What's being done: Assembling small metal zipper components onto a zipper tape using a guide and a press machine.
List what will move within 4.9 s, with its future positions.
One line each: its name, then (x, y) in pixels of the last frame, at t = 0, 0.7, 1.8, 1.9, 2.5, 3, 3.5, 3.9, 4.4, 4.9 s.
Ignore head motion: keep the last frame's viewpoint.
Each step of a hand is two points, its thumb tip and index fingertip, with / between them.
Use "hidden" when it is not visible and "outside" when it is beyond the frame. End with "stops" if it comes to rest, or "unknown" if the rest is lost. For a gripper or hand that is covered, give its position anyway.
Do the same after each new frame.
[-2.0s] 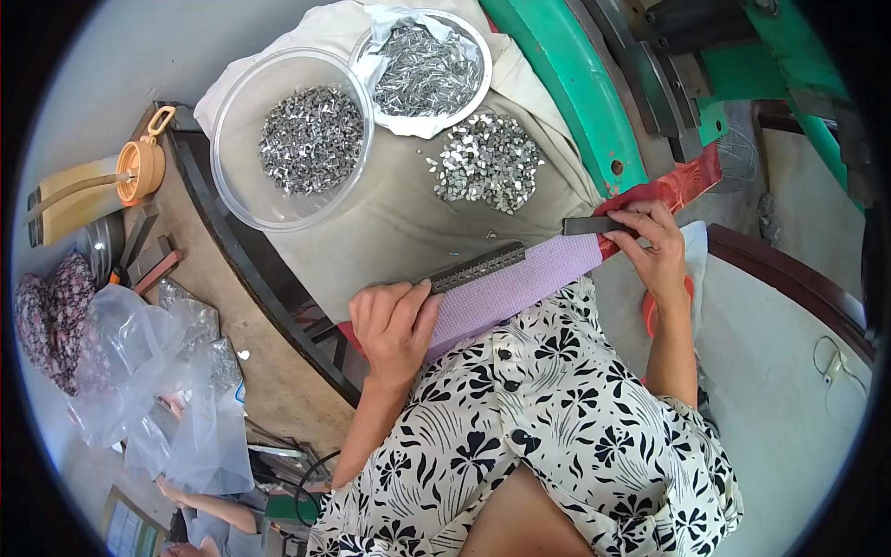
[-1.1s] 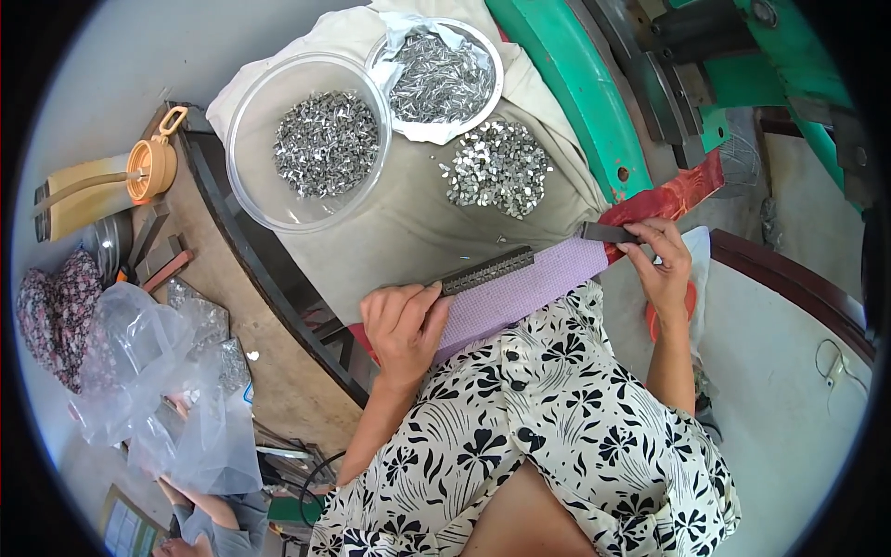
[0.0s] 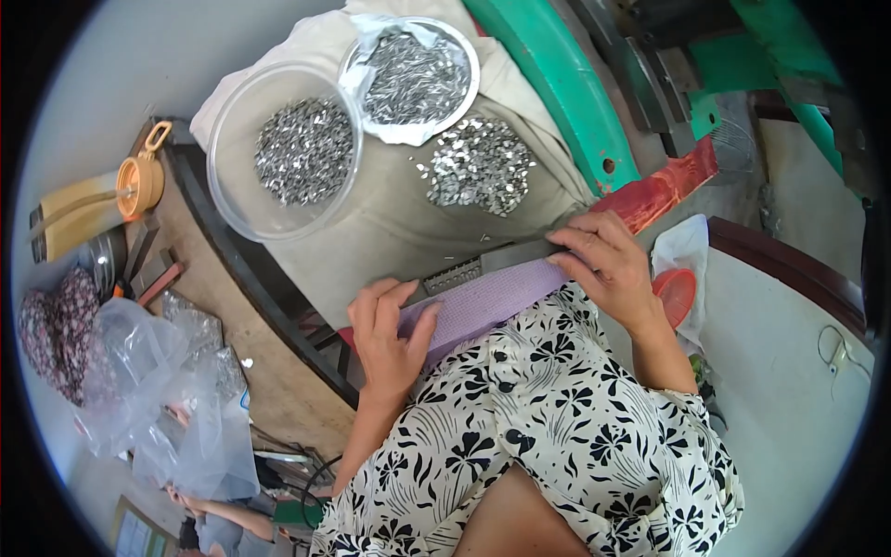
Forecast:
dark grooved metal guide bar: (452, 276) (450, 283) (544, 232) (618, 184) (672, 144) (667, 148) (656, 130) (644, 113) (630, 100) (630, 99)
flat dark metal strip: (526, 252) (465, 273) (562, 218) (634, 175) (689, 155) (682, 157) (676, 142) (663, 129) (645, 98) (644, 98)
left hand: (430, 309)/(412, 286) (423, 293)/(413, 295) (496, 249)/(505, 216) (563, 186)/(582, 153) (656, 119)/(668, 107) (648, 125)/(662, 113) (624, 174)/(673, 143) (618, 161)/(657, 123) (614, 143)/(656, 112) (617, 146)/(654, 115)
right hand: (556, 259)/(554, 234) (500, 277)/(488, 256) (601, 235)/(616, 210) (653, 206)/(673, 186) (689, 202)/(705, 197) (678, 204)/(696, 197) (670, 187)/(688, 175) (657, 168)/(676, 155) (653, 143)/(667, 130) (658, 82)/(645, 68)

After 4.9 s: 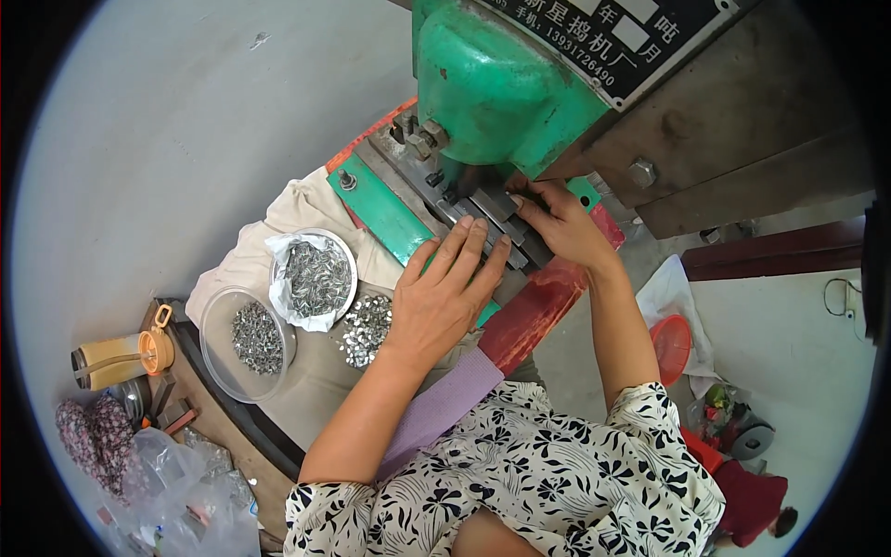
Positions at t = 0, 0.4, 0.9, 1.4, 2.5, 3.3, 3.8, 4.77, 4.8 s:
dark grooved metal guide bar: (482, 235) (485, 236) (472, 237) (474, 237) (457, 211) (461, 204) (480, 195) (467, 239) (464, 240)
flat dark metal strip: (490, 231) (493, 232) (480, 232) (481, 232) (464, 207) (468, 200) (488, 190) (475, 234) (473, 235)
left hand: (485, 280)/(503, 242) (482, 286)/(484, 235) (522, 278)/(420, 186) (498, 278)/(431, 195) (478, 233)/(424, 167) (485, 227)/(429, 158) (498, 220)/(447, 147) (488, 273)/(433, 203) (488, 273)/(432, 203)
right hand: (511, 201)/(503, 189) (508, 201)/(499, 196) (750, 179)/(775, 176) (781, 152)/(766, 121) (791, 145)/(803, 130) (836, 183)/(825, 155) (812, 188)/(810, 172) (758, 168)/(782, 170) (745, 173)/(773, 175)

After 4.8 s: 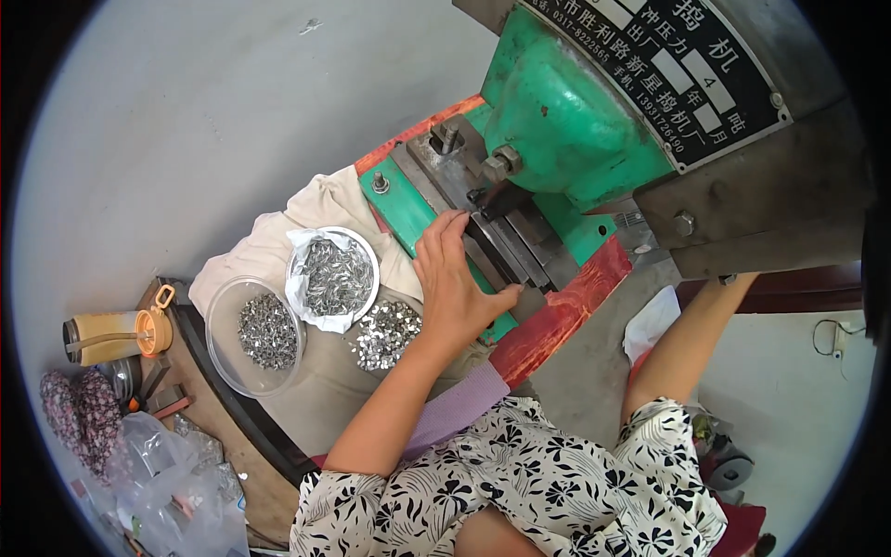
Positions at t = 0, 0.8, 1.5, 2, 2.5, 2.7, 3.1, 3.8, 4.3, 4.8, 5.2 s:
dark grooved metal guide bar: (493, 255) (499, 252) (462, 355) (244, 311) (414, 413) (424, 417) (414, 416) stops
flat dark metal strip: (503, 251) (508, 248) (477, 363) (286, 334) (489, 363) (487, 360) (467, 365) stops
left hand: (508, 289)/(466, 214) (508, 283)/(474, 203) (452, 348)/(461, 325) (254, 323)/(245, 297) (409, 414)/(417, 399) (428, 423)/(419, 411) (386, 409)/(380, 403) (377, 391)/(369, 393) (366, 353)/(365, 345) (369, 376)/(367, 363) (380, 368)/(375, 362)
right hand: (754, 219)/(779, 223) (550, 257)/(559, 251) (508, 361)/(512, 339) (318, 313)/(315, 289) (515, 343)/(514, 339) (511, 344)/(517, 327) (430, 385)/(421, 378) (430, 394)/(432, 389) (411, 364)/(413, 357) (386, 334)/(389, 325) (421, 393)/(419, 386)

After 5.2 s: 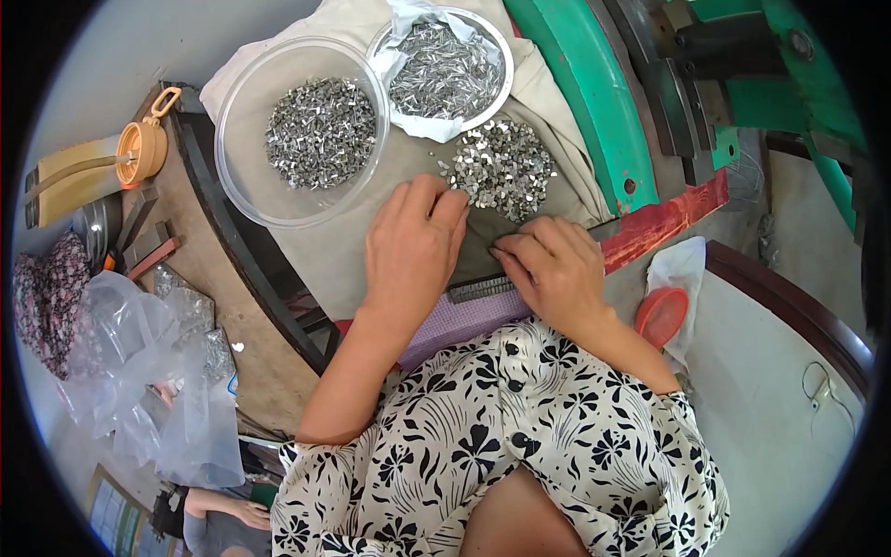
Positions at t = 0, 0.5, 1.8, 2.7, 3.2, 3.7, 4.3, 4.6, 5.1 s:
dark grooved metal guide bar: (491, 287) (491, 287) (491, 287) (491, 287) (488, 287) (488, 286) (468, 294) (478, 290) (496, 284)
left hand: (459, 213)/(457, 203) (433, 232)/(433, 221) (447, 251)/(443, 238) (437, 261)/(437, 246) (443, 261)/(450, 246) (452, 293)/(446, 281) (453, 307)/(449, 294) (456, 310)/(451, 292) (462, 301)/(455, 286)
right hand: (501, 256)/(505, 247) (498, 260)/(498, 247) (482, 211)/(477, 200) (500, 299)/(497, 289) (494, 298)/(491, 286) (465, 214)/(467, 206) (484, 302)/(485, 291) (484, 294)/(481, 282) (451, 213)/(452, 203)

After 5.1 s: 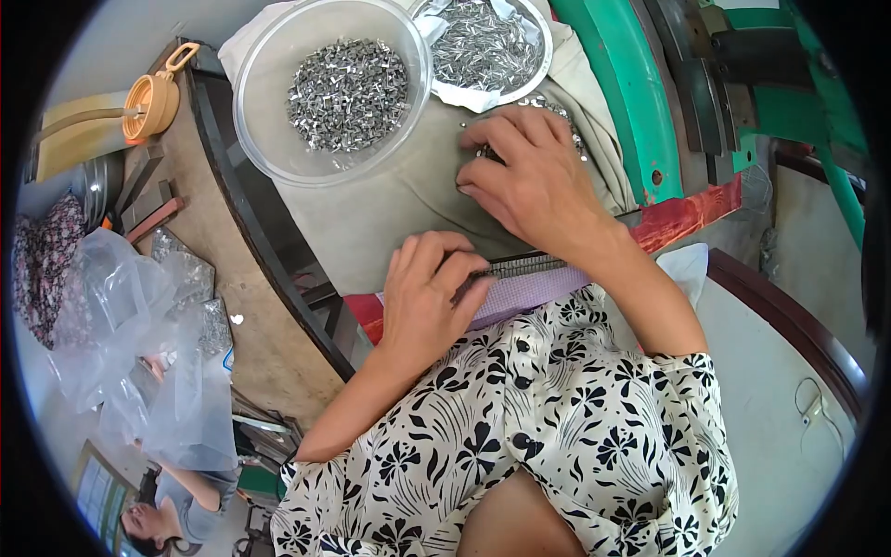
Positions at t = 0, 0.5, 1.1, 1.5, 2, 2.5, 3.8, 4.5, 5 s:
left hand: (479, 282)/(474, 267) (458, 189)/(462, 177) (494, 268)/(495, 258) (500, 283)/(501, 270) (481, 227)/(483, 213) (493, 193)/(493, 179) (509, 278)/(515, 269) (513, 281)/(512, 264) (503, 279)/(503, 266)
right hand: (476, 190)/(479, 179) (532, 277)/(536, 268) (536, 279)/(536, 268) (525, 278)/(525, 266) (524, 193)/(519, 178) (531, 204)/(524, 184) (541, 278)/(542, 267) (530, 207)/(533, 197) (531, 202)/(534, 192)

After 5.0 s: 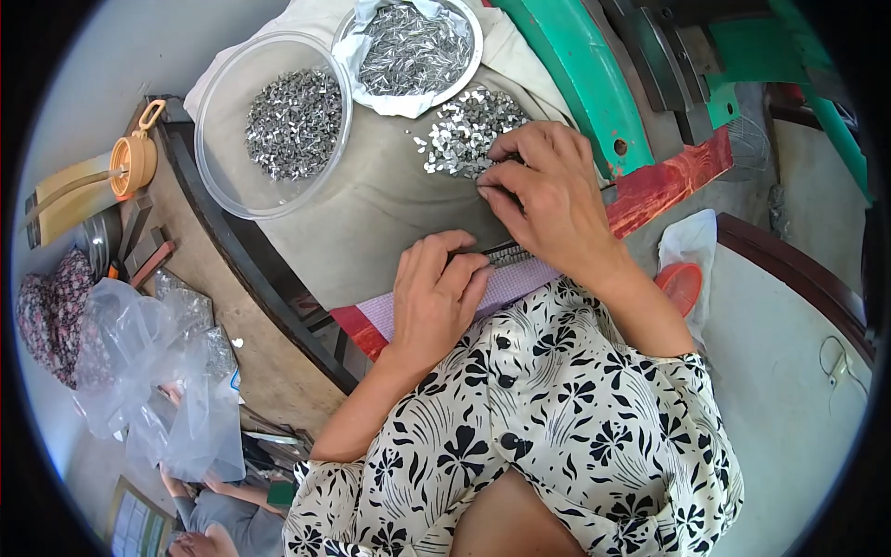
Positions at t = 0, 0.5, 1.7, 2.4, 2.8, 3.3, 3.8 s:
dark grooved metal guide bar: (501, 258) (500, 257) (478, 266) (496, 259) stops
left hand: (480, 274)/(476, 261) (482, 274)/(479, 258) (454, 201)/(448, 192) (478, 281)/(474, 264) (478, 281)/(474, 264) (476, 282)/(472, 265) (486, 277)/(484, 263)
right hand: (493, 194)/(494, 183) (511, 226)/(517, 217) (511, 212)/(508, 198) (519, 261)/(523, 251) (510, 270)/(510, 255) (514, 267)/(511, 259) (516, 252)/(511, 242)

